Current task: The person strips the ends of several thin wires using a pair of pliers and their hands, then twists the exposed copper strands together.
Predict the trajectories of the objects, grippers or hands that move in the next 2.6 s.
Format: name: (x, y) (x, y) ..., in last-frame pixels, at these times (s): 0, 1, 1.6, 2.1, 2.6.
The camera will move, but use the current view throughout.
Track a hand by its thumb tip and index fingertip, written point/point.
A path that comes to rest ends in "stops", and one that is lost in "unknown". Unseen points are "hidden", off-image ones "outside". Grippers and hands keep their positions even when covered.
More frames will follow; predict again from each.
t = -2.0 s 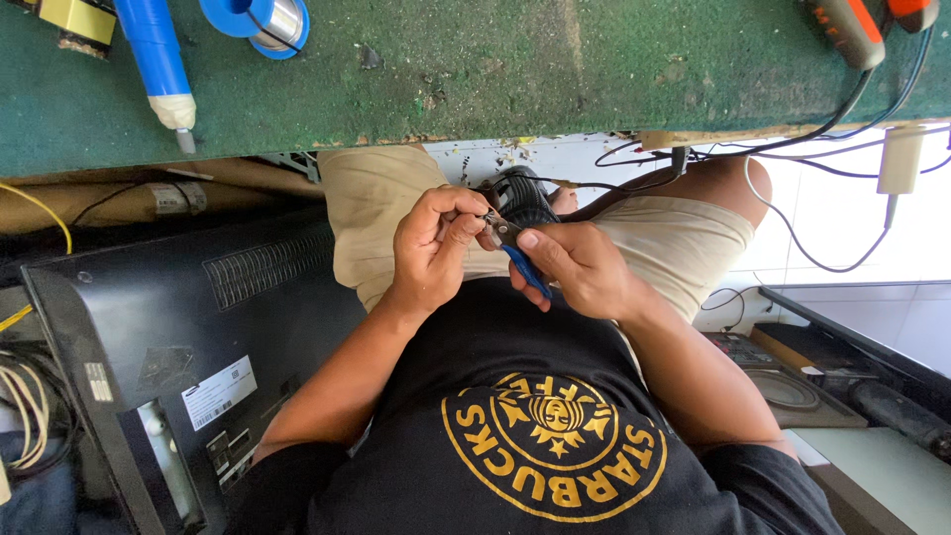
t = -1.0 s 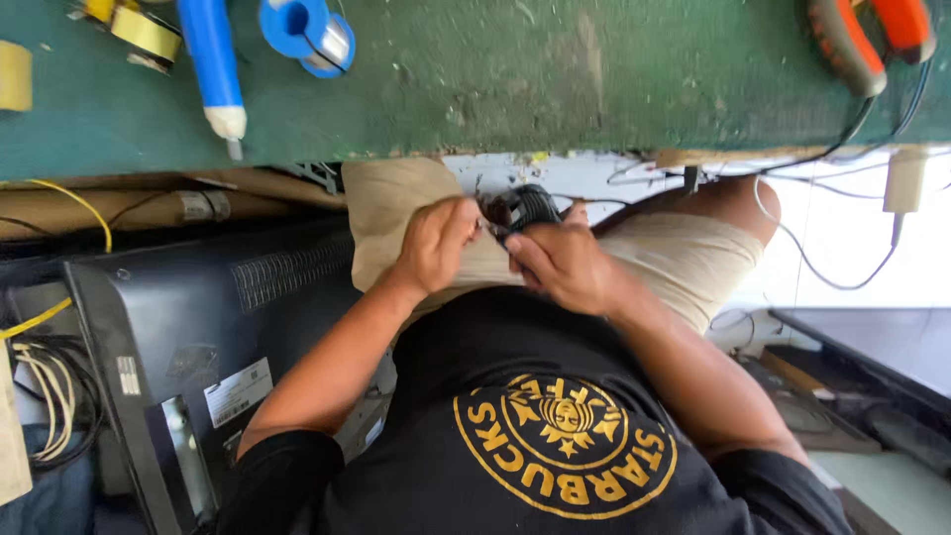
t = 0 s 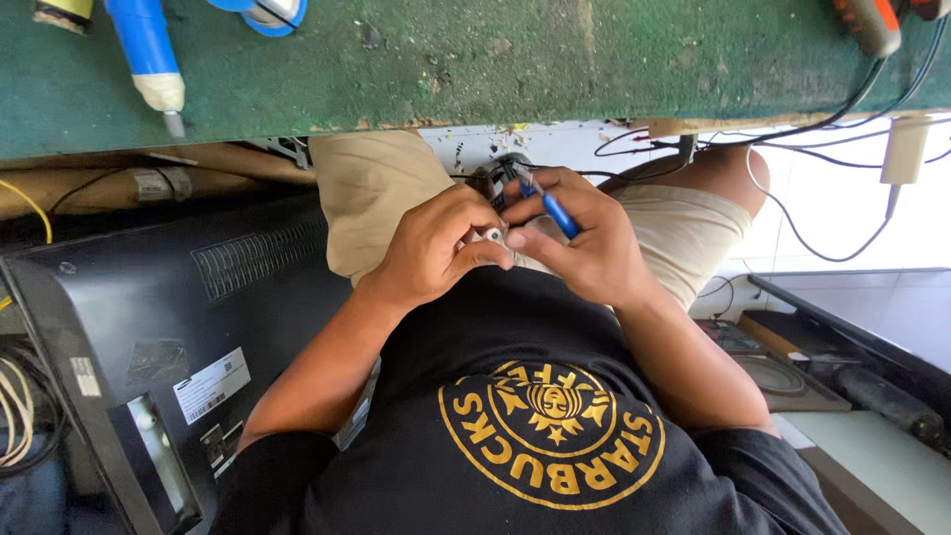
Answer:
blue-handled flush cutters: (550, 205) (589, 209) (604, 213) outside outside
small white coil bobbin: (492, 235) (506, 235) (513, 255) (505, 142) (520, 68)
left hand: (513, 253)/(499, 230) (501, 235)/(505, 222) (496, 266)/(504, 248) (505, 157)/(511, 125) (531, 84)/(535, 55)
right hand: (508, 239)/(512, 219) (536, 230)/(541, 207) (587, 245)/(607, 219) (671, 32)/outside (597, 97)/(603, 111)

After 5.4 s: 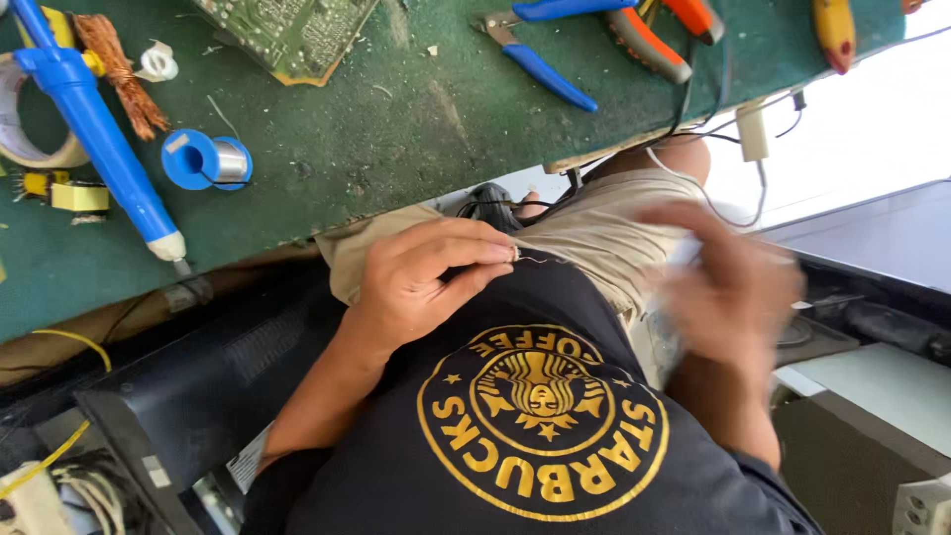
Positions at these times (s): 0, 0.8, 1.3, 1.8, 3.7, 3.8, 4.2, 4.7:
small white coil bobbin: (511, 253) (412, 258) (218, 237) (389, 117) (349, 154) stops
left hand: (508, 267)/(505, 256) (412, 263)/(400, 260) (227, 249)/(193, 236) (384, 127)/(380, 115) (392, 259)/(393, 201) (435, 280)/(460, 257) (413, 277)/(424, 233) (481, 292)/(495, 288)
right hand: (656, 277)/(667, 202) (625, 233)/(616, 231) unknown

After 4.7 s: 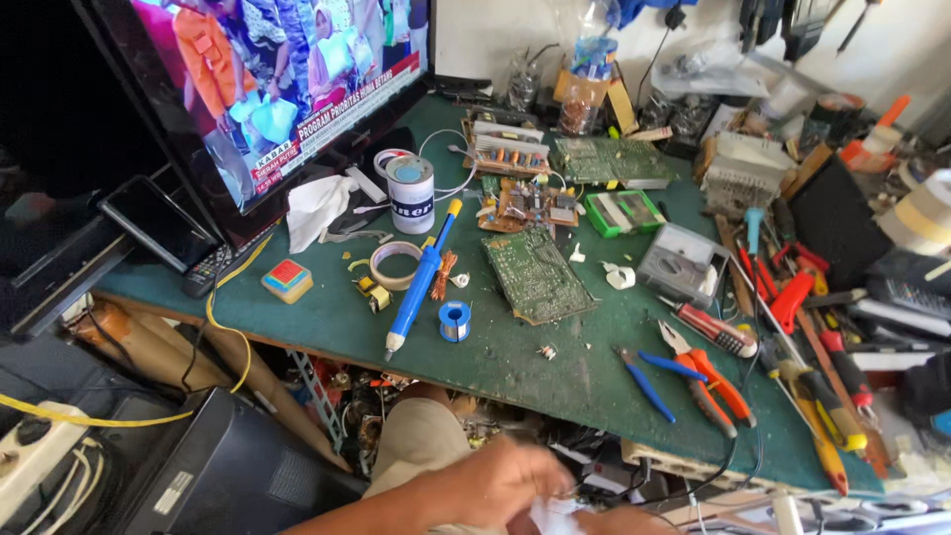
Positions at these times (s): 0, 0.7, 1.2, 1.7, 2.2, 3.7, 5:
thin copper wire: hidden hidden hidden (543, 523) (562, 502) (545, 492) (536, 453)
left hand: (559, 484)/(566, 494) (512, 395)/(540, 390) (554, 468)/(566, 451) (537, 490)/(533, 522) (552, 489)/(569, 482) (534, 478)/(537, 503) (532, 460)/(527, 424)
right hand: (646, 533)/(637, 523) outside outside/(518, 529) (552, 521)/(547, 524) (553, 530)/(540, 525) (550, 490)/(546, 501) (553, 469)/(539, 451)

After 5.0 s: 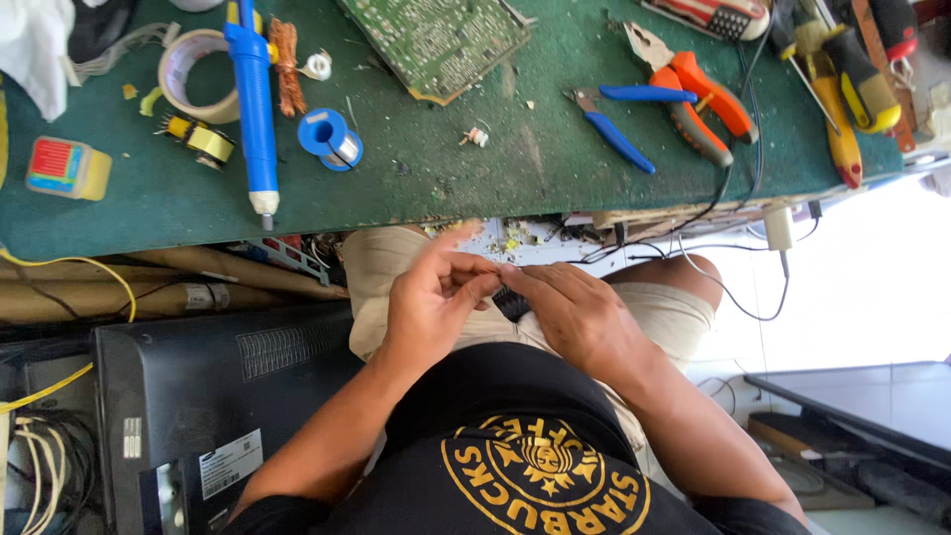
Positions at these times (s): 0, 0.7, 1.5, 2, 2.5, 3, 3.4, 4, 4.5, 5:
thin copper wire: (499, 272) (506, 267) (528, 281) (516, 277) (482, 271) (511, 270) (500, 264) (497, 265) (507, 238) (500, 245)
left hand: (499, 277)/(482, 238) (469, 273)/(480, 263) (494, 307)/(499, 306) (479, 302)/(488, 288) (469, 249)/(468, 249) (492, 273)/(496, 273) (496, 251)/(492, 246) (487, 240)/(487, 237) (486, 236)/(483, 237) (486, 243)/(481, 249)
right hand: (523, 288)/(501, 274) (532, 308)/(528, 264) (575, 273)/(572, 259) (556, 299)/(554, 298) (503, 335)/(493, 334) (525, 293)/(523, 278) (534, 320)/(512, 319) (519, 305)/(507, 301) (537, 258)/(532, 254) (522, 276)/(516, 291)

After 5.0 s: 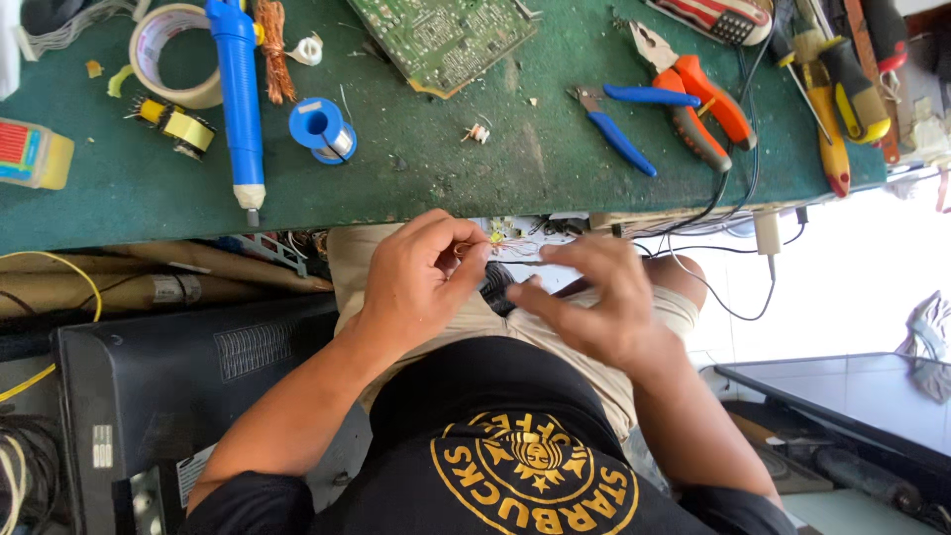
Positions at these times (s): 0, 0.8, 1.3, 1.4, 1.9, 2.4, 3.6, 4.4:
thin copper wire: (502, 247) (498, 255) (509, 286) (501, 261) (488, 252) (520, 221) (531, 215) (374, 102)
left hand: (487, 245)/(482, 250) (476, 270)/(471, 272) (472, 314)/(480, 317) (460, 292)/(462, 290) (467, 274)/(468, 276) (483, 240)/(485, 241) (521, 206)/(523, 218) (346, 39)/(340, 6)
right hand: (526, 279)/(520, 295) (508, 334)/(515, 318) (518, 276)/(522, 283) (501, 312)/(502, 310) (498, 287)/(504, 283) (522, 215)/(517, 215) (534, 203)/(536, 197) (478, 135)/(489, 122)

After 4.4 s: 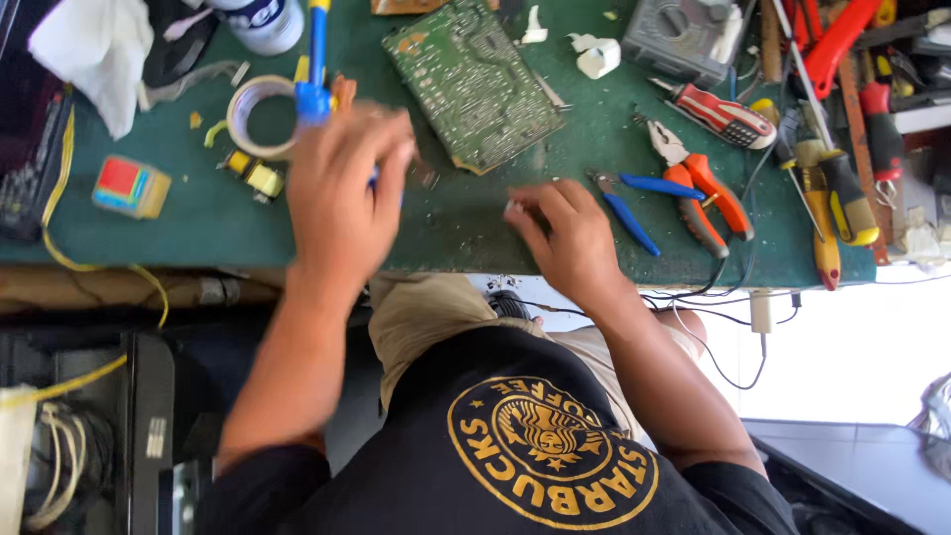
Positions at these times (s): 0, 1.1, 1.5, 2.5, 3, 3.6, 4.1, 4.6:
small white coil bobbin: (513, 208) (532, 264) (515, 240) (487, 287) hidden hidden (477, 250) (495, 252)
left hand: (408, 144)/(407, 119) (535, 280)/(533, 235) (515, 252)/(510, 237) (488, 287)/(469, 301) (506, 268)/(495, 276) (500, 327)/(488, 321) (483, 245)/(467, 250) (495, 252)/(478, 256)
right hand: (505, 210)/(516, 200) (566, 245)/(569, 245) (593, 259)/(593, 261) (666, 273)/(660, 275) (761, 325)/(748, 329) (856, 303)/(845, 297) (933, 331)/(919, 376) outside

